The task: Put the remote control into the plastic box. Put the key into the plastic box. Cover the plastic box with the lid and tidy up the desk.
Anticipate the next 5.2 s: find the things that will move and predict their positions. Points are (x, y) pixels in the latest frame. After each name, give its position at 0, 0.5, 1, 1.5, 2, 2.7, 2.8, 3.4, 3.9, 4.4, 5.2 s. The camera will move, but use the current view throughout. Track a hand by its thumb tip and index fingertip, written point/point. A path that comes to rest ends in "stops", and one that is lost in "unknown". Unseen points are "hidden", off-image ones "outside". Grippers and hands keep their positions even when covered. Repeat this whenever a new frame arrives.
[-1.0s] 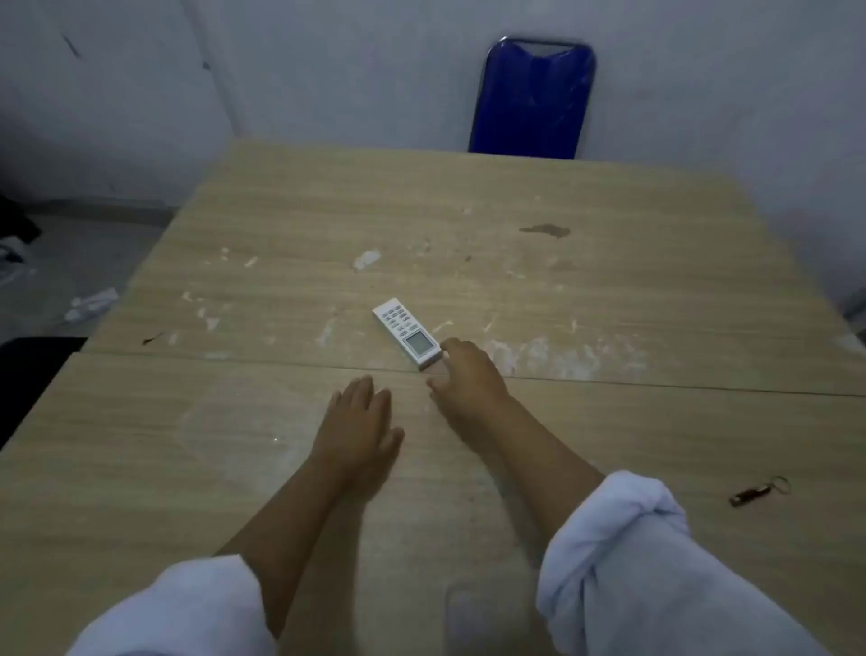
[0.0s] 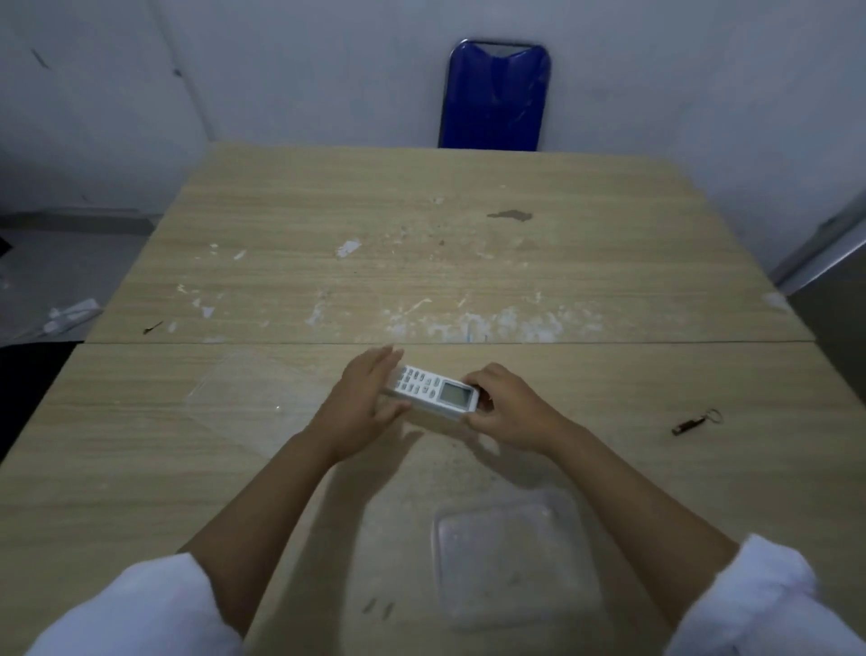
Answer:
white remote control: (432, 391) (490, 501) (515, 562) (508, 567) stops
red key with ring: (693, 425) (693, 425) (693, 425) (693, 425) (685, 427) (583, 466) (551, 492) (510, 533) (511, 523) stops
clear plastic lid: (257, 400) (257, 400) (257, 400) (257, 400) (257, 400) (257, 400) (257, 400) (257, 400) (257, 400) (264, 403) (314, 417)
left hand: (409, 402)/(400, 349) (473, 526)/(466, 475) (508, 593)/(496, 534) (517, 540)/(515, 517) (517, 505)/(497, 498) (440, 509)/(443, 500) (440, 511)/(441, 501) (428, 513)/(437, 501) (368, 486)/(379, 481) (235, 403)/(214, 380) (254, 380)/(262, 376)
right hand: (463, 414)/(459, 391) (564, 490)/(552, 460) (578, 517)/(560, 511) (591, 493)/(588, 508) (707, 443)/(686, 416) (599, 471)/(584, 460) (567, 494)/(551, 484) (522, 525)/(509, 518) (476, 479)/(483, 482) (378, 454)/(399, 406) (395, 426)/(413, 398)

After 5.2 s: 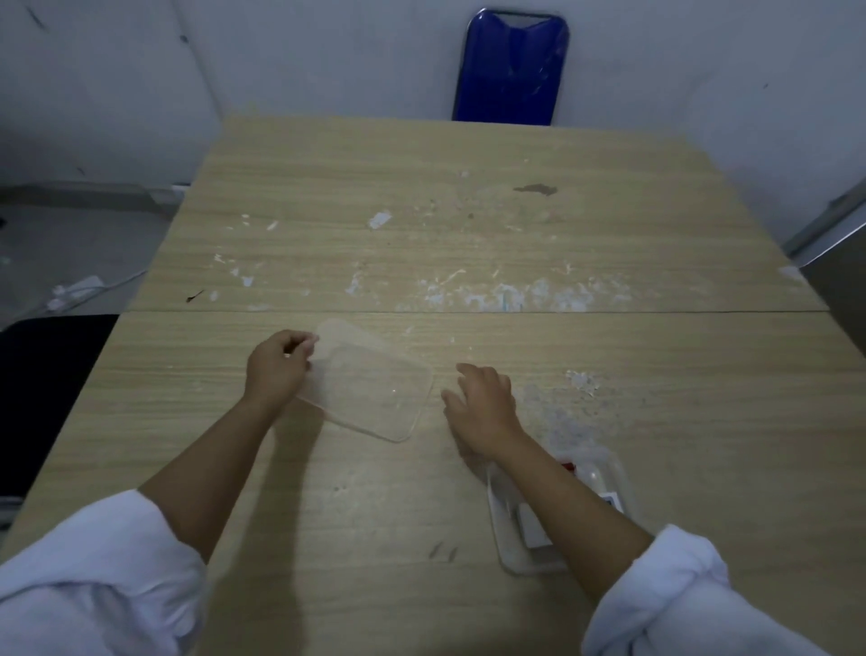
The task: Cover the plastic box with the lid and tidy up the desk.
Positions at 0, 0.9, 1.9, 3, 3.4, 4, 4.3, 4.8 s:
white remote control: (536, 527) (536, 527) (536, 527) (536, 527) (536, 527) (558, 512) (565, 508) (669, 403)
red key with ring: (568, 467) (568, 467) (568, 467) (568, 467) (568, 467) (562, 479) (571, 477) (675, 372)
clear plastic box: (560, 509) (560, 509) (560, 509) (560, 509) (560, 509) (554, 512) (562, 508) (671, 397)
clear plastic lid: (363, 381) (547, 432) (555, 500) (551, 504) (549, 504) (552, 503) (560, 500) (668, 389)
left hand: (309, 344)/(314, 341) (486, 435)/(469, 411) (494, 501)/(485, 478) (522, 479)/(503, 442) (528, 490)/(508, 445) (495, 494)/(481, 515) (500, 493)/(499, 515) (622, 405)/(615, 400)
right hand: (447, 387)/(460, 362) (631, 451)/(619, 413) (632, 488)/(617, 483) (573, 483)/(570, 438) (572, 485)/(572, 435) (626, 490)/(628, 517) (634, 490)/(634, 518) (745, 420)/(724, 420)

